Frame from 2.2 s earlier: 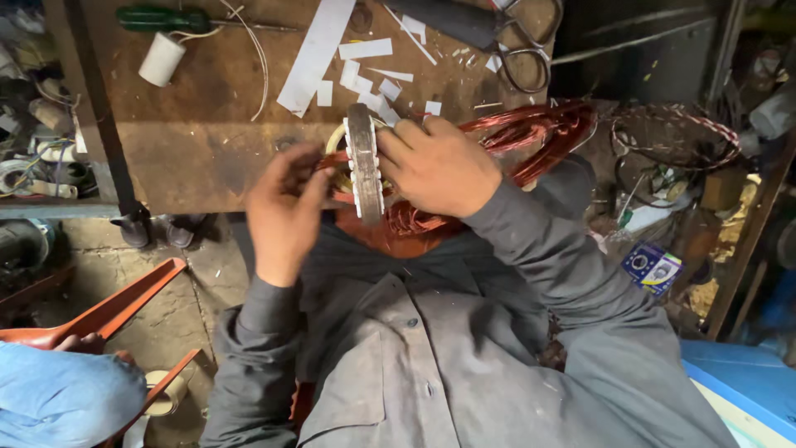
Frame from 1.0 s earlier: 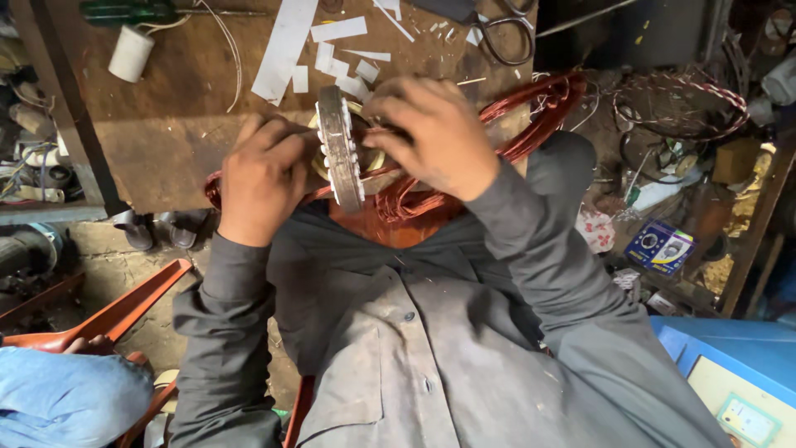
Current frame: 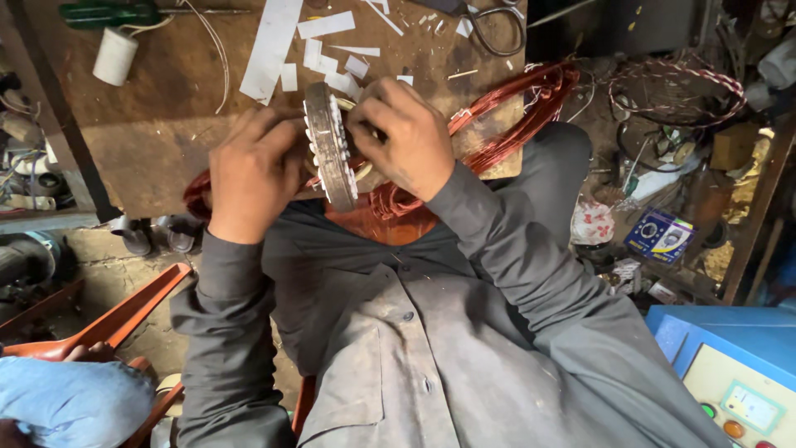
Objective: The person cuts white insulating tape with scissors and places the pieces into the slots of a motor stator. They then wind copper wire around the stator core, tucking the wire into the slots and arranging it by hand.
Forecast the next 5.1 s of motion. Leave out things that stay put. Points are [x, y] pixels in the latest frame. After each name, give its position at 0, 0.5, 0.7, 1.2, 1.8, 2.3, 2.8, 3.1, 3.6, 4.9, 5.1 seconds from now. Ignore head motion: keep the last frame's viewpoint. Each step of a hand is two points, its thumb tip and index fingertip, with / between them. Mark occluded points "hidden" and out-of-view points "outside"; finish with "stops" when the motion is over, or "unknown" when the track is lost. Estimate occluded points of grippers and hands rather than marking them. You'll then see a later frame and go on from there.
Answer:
metal motor stator ring: [330, 147] [330, 152] [327, 149] [304, 164] [265, 164] [253, 162] [260, 158] [254, 161] [272, 159] [293, 159] [298, 157]
copper wire coil: [261, 180] [261, 171] [271, 170] [208, 188] [190, 178] [183, 175] [188, 179] [185, 180] [192, 184] [191, 177] [196, 174]
left hand: [294, 145]/[302, 128] [300, 173]/[309, 150] [305, 191]/[314, 151] [318, 162]/[310, 148] [316, 166]/[307, 144] [323, 173]/[308, 149] [313, 171]/[309, 157] [317, 175]/[309, 146] [310, 189]/[312, 168] [231, 187]/[219, 177] [210, 184]/[188, 176]
right hand: [359, 128]/[358, 117] [367, 168]/[356, 146] [367, 155]/[358, 141] [366, 157]/[362, 136] [372, 147]/[363, 121] [364, 156]/[361, 132] [364, 157]/[357, 130] [363, 146]/[363, 121] [371, 159]/[368, 132] [390, 149]/[365, 128] [387, 149]/[363, 126]

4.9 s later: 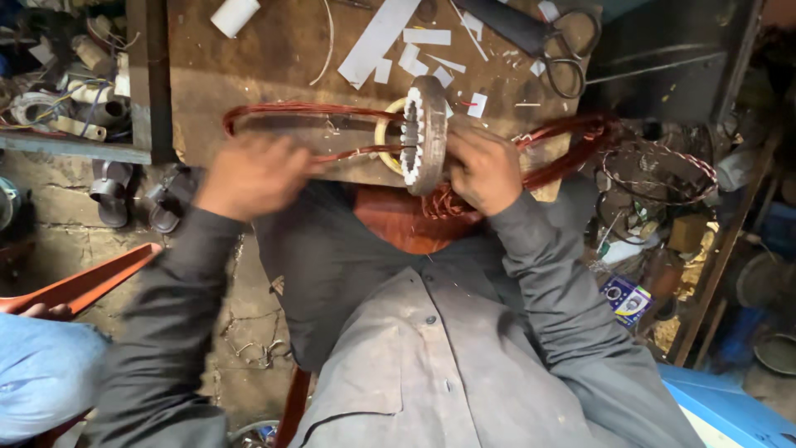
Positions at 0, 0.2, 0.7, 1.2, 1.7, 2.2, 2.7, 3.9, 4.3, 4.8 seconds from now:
metal motor stator ring: [423, 136] [424, 136] [431, 146] [431, 146] [431, 146] [431, 146] [431, 146] [434, 136] [434, 138] [443, 147]
large metal scissors: [529, 34] [529, 34] [529, 34] [566, 58] [572, 268] [476, 290] stops
long white insulating strip: [378, 37] [378, 37] [378, 37] [380, 13] [373, 12] [409, 126] [475, 173] [432, 155] [434, 162] [444, 180]
left hand: [305, 165]/[297, 153] [285, 158]/[267, 145] [332, 62]/[315, 49] [341, 55]/[323, 50] [336, 47]/[315, 39] [364, 186]/[358, 171] [437, 220]/[434, 207] [425, 169]/[399, 127] stops
right hand: [459, 161]/[445, 137] [454, 161]/[442, 136] [578, 70]/[593, 43] [586, 74]/[601, 36] [557, 293]/[562, 245] [528, 290]/[547, 269] [522, 148]/[548, 120] [435, 129]/[436, 117] [433, 135]/[438, 123] [457, 135]/[463, 129]

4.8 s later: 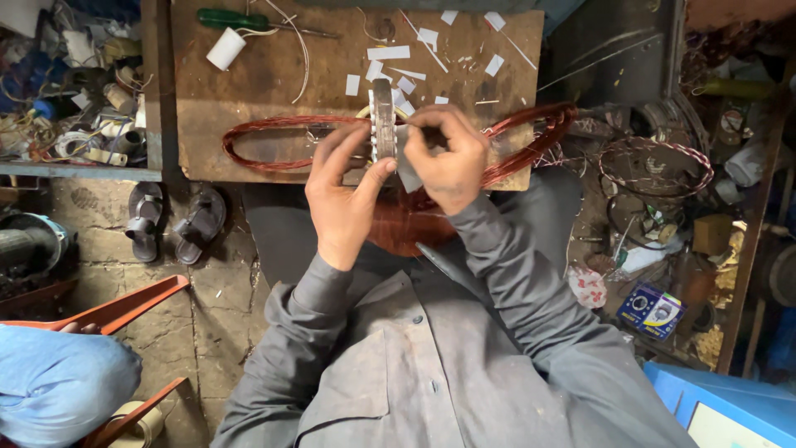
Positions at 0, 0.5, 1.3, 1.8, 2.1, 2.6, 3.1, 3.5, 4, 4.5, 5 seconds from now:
metal motor stator ring: [383, 124] [407, 131] stops
large metal scissors: [440, 264] [466, 278] [489, 292] [564, 283] [499, 254] [492, 246] [495, 236] [490, 236] [497, 244] [501, 235] [505, 226]
long white insulating strip: [408, 168] [458, 196] [451, 190] [461, 84] [489, 81] [490, 96] [501, 127] [499, 130] [509, 158] [506, 178] [506, 196]
left hand: [392, 161]/[363, 125] [449, 204]/[456, 180] [439, 232]/[454, 231] [430, 183]/[464, 144] [484, 174]/[488, 120] [481, 182]/[490, 125] [487, 208]/[497, 154] [489, 212]/[495, 159] [494, 235]/[504, 185] [506, 186]/[518, 126] [506, 203]/[516, 143]
right hand: [416, 128]/[420, 122] [467, 187]/[473, 182] [517, 314]/[515, 284] [552, 328]/[530, 277] [495, 315]/[469, 248] [462, 283]/[464, 245] [463, 272]/[470, 229] [459, 262]/[466, 231] [467, 260]/[468, 227] [463, 258]/[471, 234] [467, 253]/[470, 223]

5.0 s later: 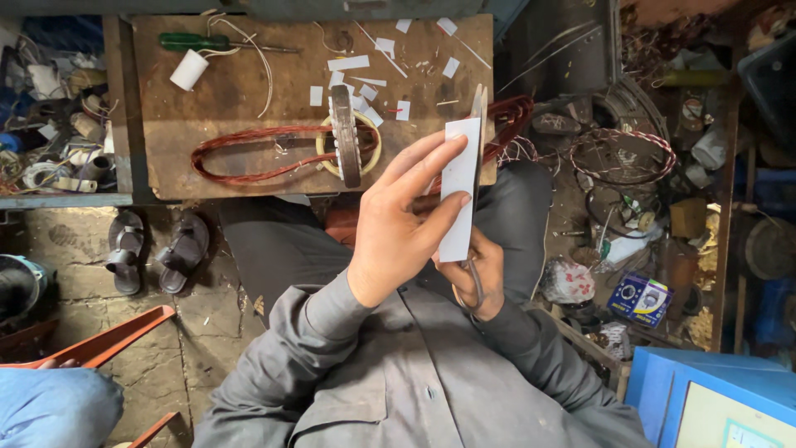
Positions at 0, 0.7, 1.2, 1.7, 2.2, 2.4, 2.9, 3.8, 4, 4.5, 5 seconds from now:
large metal scissors: [473, 224] [593, 135] [458, 230] [441, 220] [438, 218] [435, 219] [425, 225] [436, 215] [436, 215] [436, 218] [433, 222]
long white insulating strip: [458, 189] [477, 168] [485, 80] [474, 123] [470, 120] [473, 123] [466, 140] [472, 144] [474, 144] [466, 138] [458, 214]
left hand: [460, 197]/[460, 138] [443, 205]/[440, 167] [396, 122]/[399, 95] [412, 151]/[408, 121] [413, 150]/[403, 116] [412, 151]/[405, 144] [374, 135]/[371, 127] [406, 167]/[405, 152] [408, 169]/[406, 154] [410, 166]/[407, 153] [409, 171]/[392, 173]
right hand: [438, 254]/[440, 225] [507, 159]/[547, 120] [434, 277]/[438, 229] [418, 261]/[419, 213] [418, 257]/[420, 215] [417, 260]/[419, 219] [420, 290]/[412, 249] [415, 265]/[416, 210] [414, 265]/[415, 212] [416, 260]/[417, 215] [412, 261]/[411, 222]

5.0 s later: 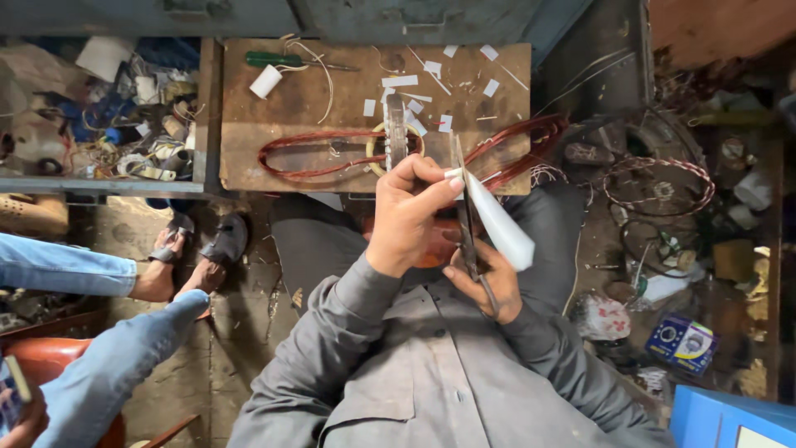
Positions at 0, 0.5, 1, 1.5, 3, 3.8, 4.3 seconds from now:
large metal scissors: [468, 236] [500, 256] [514, 255] [470, 247] [464, 254] [456, 259] [465, 236]
long white insulating strip: [496, 221] [341, 52] [342, 64] [435, 124] [484, 176] [475, 205] [482, 165]
small white insulating piece: [453, 175] [403, 140] [347, 100] stops
left hand: [454, 181]/[439, 182] [313, 59]/[304, 54] [321, 63]/[308, 54] [370, 146]/[368, 130] [439, 195]/[436, 184] [430, 193]/[426, 192] [435, 176]/[431, 163]
right hand: [447, 271]/[447, 235] [480, 287]/[487, 255] [490, 280]/[503, 251] [455, 298]/[454, 258] [446, 283]/[444, 253] [443, 301]/[442, 271] [443, 274]/[447, 231]

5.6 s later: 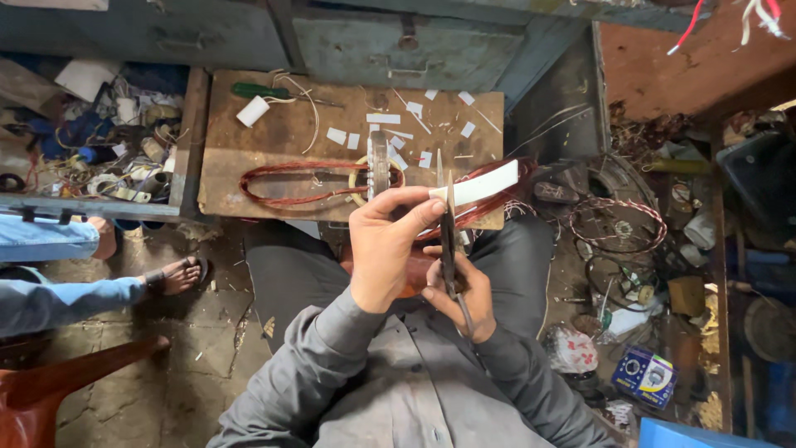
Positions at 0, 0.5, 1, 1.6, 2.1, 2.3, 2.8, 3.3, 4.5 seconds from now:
large metal scissors: [449, 255] [450, 257] [449, 261] [450, 275] [462, 290] [447, 288] [455, 289] [454, 282] [438, 255]
long white insulating strip: [479, 185] [477, 189] [472, 191] [476, 229] [312, 84] [316, 82] [326, 75] [428, 189] [444, 165]
left hand: [436, 206]/[433, 193] [432, 202]/[428, 193] [430, 205]/[428, 195] [437, 214]/[421, 217] [294, 96]/[281, 88] [327, 137]/[325, 124] [319, 99]/[302, 74] [400, 209]/[394, 196] [408, 177]/[407, 158]
right hand: [424, 291]/[429, 251] [426, 295]/[429, 253] [429, 293]/[430, 255] [427, 301]/[429, 265] [449, 307]/[464, 280] [446, 306]/[456, 279] [451, 306]/[465, 278] [433, 315]/[438, 267] [419, 297]/[418, 249]

